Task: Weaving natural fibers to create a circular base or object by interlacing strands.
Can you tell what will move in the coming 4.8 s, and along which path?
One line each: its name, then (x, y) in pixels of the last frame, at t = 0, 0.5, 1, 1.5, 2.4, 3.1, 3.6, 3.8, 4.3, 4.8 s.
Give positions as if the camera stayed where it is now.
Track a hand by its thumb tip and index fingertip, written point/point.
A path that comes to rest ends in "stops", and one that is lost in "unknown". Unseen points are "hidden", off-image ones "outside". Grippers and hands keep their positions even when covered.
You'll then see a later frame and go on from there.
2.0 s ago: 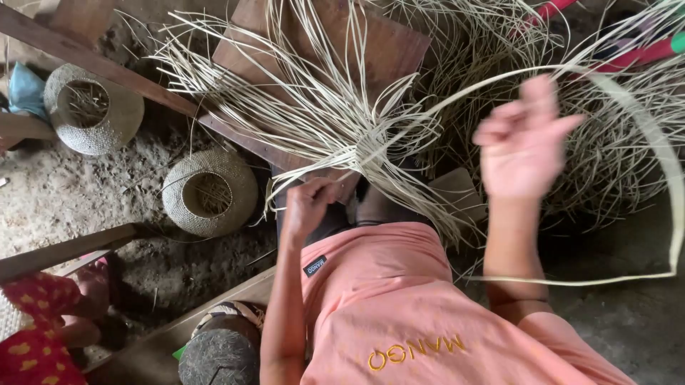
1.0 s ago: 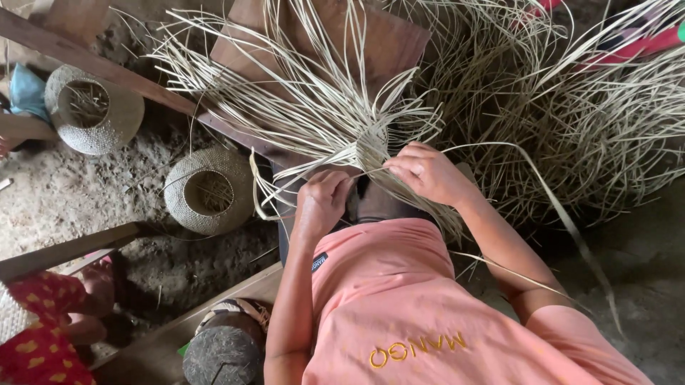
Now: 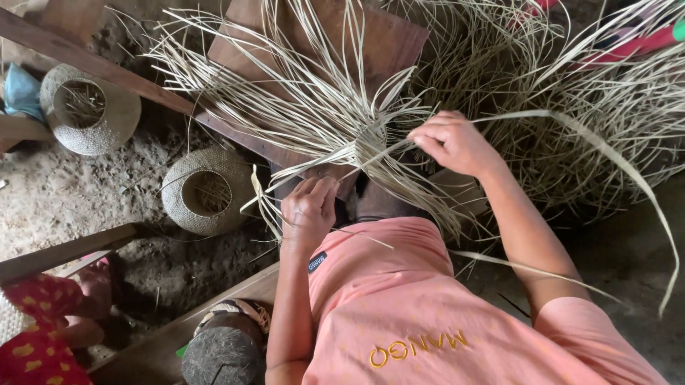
long pale fiber strand: (412, 140) (381, 163) (382, 160) (404, 140) (419, 155) (514, 192) (541, 157) (536, 162) (423, 65) (480, 158)
left hand: (333, 185)/(333, 185) (341, 184)/(336, 194) (320, 184)/(321, 192) (191, 199)/(206, 207) (237, 197)/(240, 195) (386, 193)/(382, 190) (350, 185)/(362, 195) (347, 188)/(359, 197) (370, 218)/(376, 216) (346, 194)/(351, 192)
right hand: (417, 139)/(412, 138) (389, 167)/(385, 169) (390, 163)/(390, 170) (410, 138)/(408, 137) (365, 170)/(361, 167) (363, 157)/(360, 138) (361, 176)/(349, 171) (353, 182)/(346, 175) (421, 64)/(407, 56) (351, 176)/(346, 181)

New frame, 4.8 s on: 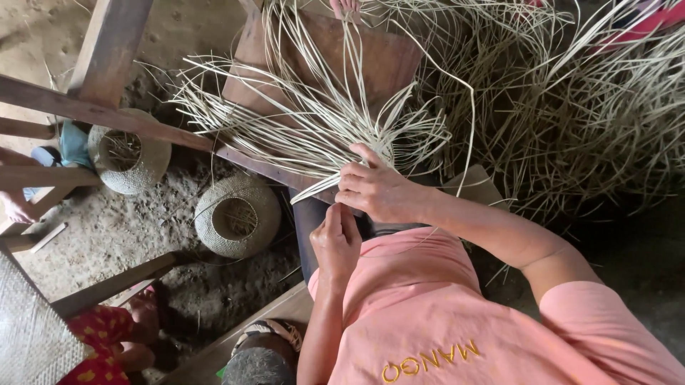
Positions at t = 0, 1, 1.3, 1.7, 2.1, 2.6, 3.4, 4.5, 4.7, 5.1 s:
long pale fiber strand: (469, 160) (459, 170) (455, 170) (419, 192) (420, 194) (425, 204) (296, 207) (308, 190) (320, 196) (313, 203)
left hand: (344, 209)/(347, 207) (333, 206)/(344, 210) (363, 211)/(375, 215) (355, 202)/(359, 199) (376, 219)/(380, 226) (334, 200)/(350, 203) (100, 293)/(125, 294) (222, 246)/(227, 242) (310, 205)/(313, 204) (303, 220)/(303, 212)
right hand: (345, 192)/(342, 196) (354, 185)/(328, 190) (356, 138)/(342, 148) (362, 164)/(345, 173) (357, 136)/(354, 147) (351, 183)/(344, 192) (378, 181)/(370, 176) (381, 137)/(371, 135) (337, 192)/(324, 200) (328, 195)/(326, 202)

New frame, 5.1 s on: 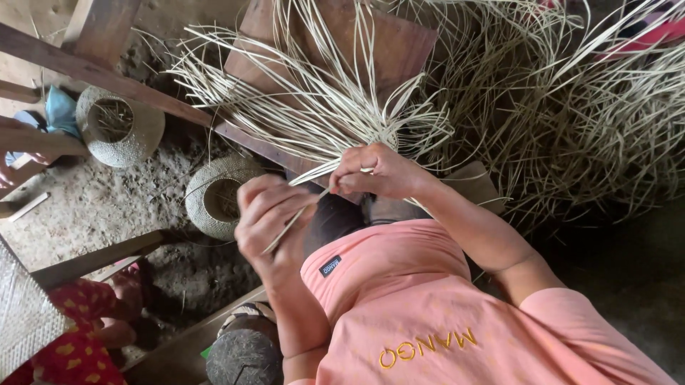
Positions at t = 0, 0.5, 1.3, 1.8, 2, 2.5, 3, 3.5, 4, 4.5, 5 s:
long pale fiber strand: (326, 190) (318, 185) (293, 199) (340, 196) (332, 196) (282, 153) (361, 159) (340, 168) (294, 193) (339, 178) (295, 191)
left hand: (319, 206)/(319, 198) (250, 195)/(250, 210) (203, 259)/(210, 251) (336, 197)/(340, 195) (332, 204)/(333, 198) (151, 229)/(170, 246) (358, 162)/(357, 162) (311, 182)/(306, 185) (199, 244)/(195, 244) (337, 182)/(345, 180) (221, 219)/(239, 219)
right hand: (341, 185)/(337, 191) (368, 153)/(354, 139) (382, 142)/(380, 141) (347, 203)/(338, 205) (343, 190)/(344, 196) (388, 155)/(379, 152) (360, 164)/(357, 166) (365, 159)/(358, 157) (390, 151)/(384, 148) (352, 178)/(345, 186) (372, 162)/(370, 164)

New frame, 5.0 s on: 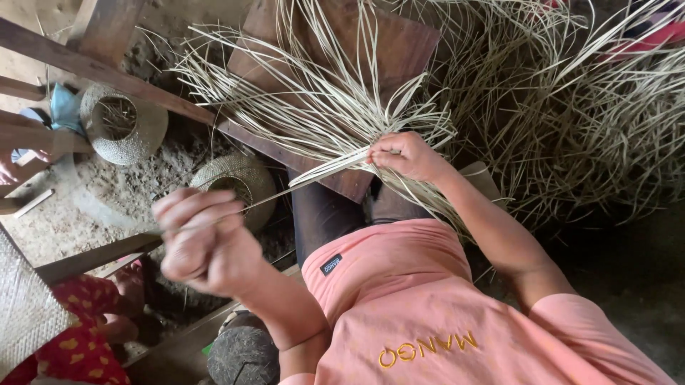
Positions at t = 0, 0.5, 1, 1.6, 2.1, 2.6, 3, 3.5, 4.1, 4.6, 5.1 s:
long pale fiber strand: (294, 189) (324, 157) (292, 176) (342, 161) (320, 175) (335, 175) (351, 186) (310, 176) (333, 184) (313, 159) (325, 163)
left hand: (220, 215)/(238, 216) (320, 156)/(317, 160) (197, 208)/(196, 221) (338, 159)/(339, 164) (281, 202)/(283, 200) (332, 172)/(333, 176) (352, 189)/(355, 187) (215, 201)/(232, 211) (321, 191)/(322, 190) (254, 163)/(266, 170) (309, 163)/(308, 170)
right hand: (372, 161)/(370, 162) (326, 166)/(321, 159) (372, 148)/(368, 148) (349, 153)/(343, 155) (382, 143)/(377, 141) (389, 140)/(370, 133) (356, 189)/(351, 191) (402, 146)/(402, 154) (345, 182)/(341, 188) (386, 138)/(377, 127) (335, 156)/(330, 156)

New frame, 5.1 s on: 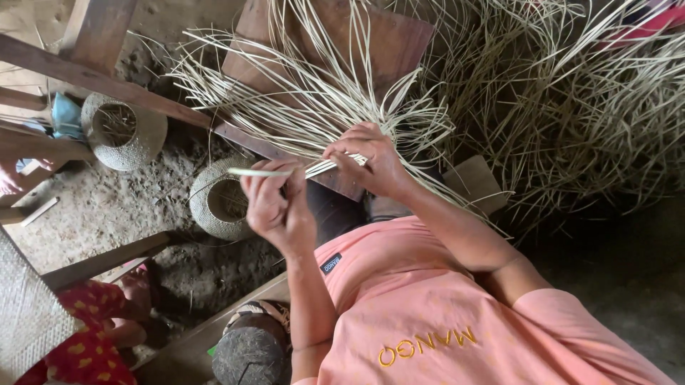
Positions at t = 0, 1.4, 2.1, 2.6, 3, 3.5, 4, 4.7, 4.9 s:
long pale fiber strand: (319, 163) (321, 182) (328, 182) (340, 188) (333, 206) (296, 188) (318, 142) (333, 159) (345, 148)
left hand: (302, 163)/(301, 170) (290, 212)/(289, 211) (308, 175)/(310, 182) (345, 191)/(347, 184) (335, 206)/(340, 200) (241, 211)/(244, 202) (277, 146)/(273, 141) (327, 187)/(326, 182) (303, 195)/(300, 195)
right hand: (329, 155)/(325, 154) (372, 135)/(369, 133) (396, 109)/(385, 101) (344, 189)/(339, 197) (338, 207)/(339, 213) (355, 163)/(347, 169) (402, 129)/(384, 114) (355, 117)/(342, 119) (399, 87)/(391, 89)

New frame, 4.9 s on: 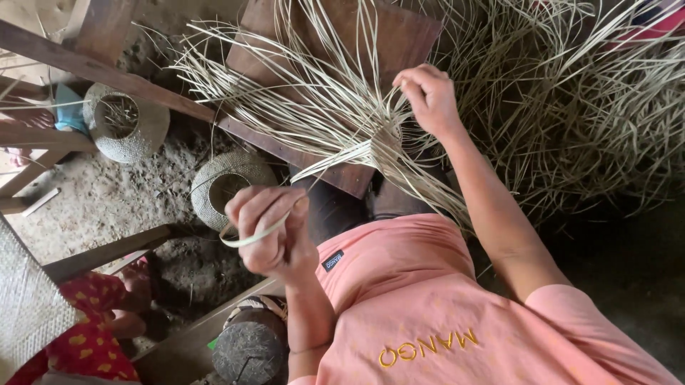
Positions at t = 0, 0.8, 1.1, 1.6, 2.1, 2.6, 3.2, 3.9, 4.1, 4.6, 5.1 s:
long pale fiber strand: (348, 144) (345, 201) (321, 183) (327, 152) (321, 155) (335, 156) (363, 179) (354, 177) (397, 98) (419, 84) (409, 93)
left hand: (305, 193)/(302, 192) (347, 196)/(352, 191) (273, 217)/(275, 214) (313, 155)/(312, 153) (271, 185)/(271, 185) (322, 150)/(324, 159) (277, 136)/(281, 140) (334, 169)/(332, 151) (301, 192)/(306, 191) (274, 199)/(278, 198) (260, 208)/(258, 206)
right hand: (403, 82)/(394, 84) (347, 191)/(345, 205) (373, 149)/(364, 155) (345, 157)/(332, 138) (375, 115)/(366, 116) (347, 154)/(335, 150) (365, 188)/(366, 190) (333, 141)/(330, 140) (405, 76)/(413, 92) (481, 41)/(470, 36) (504, 23)/(499, 17)

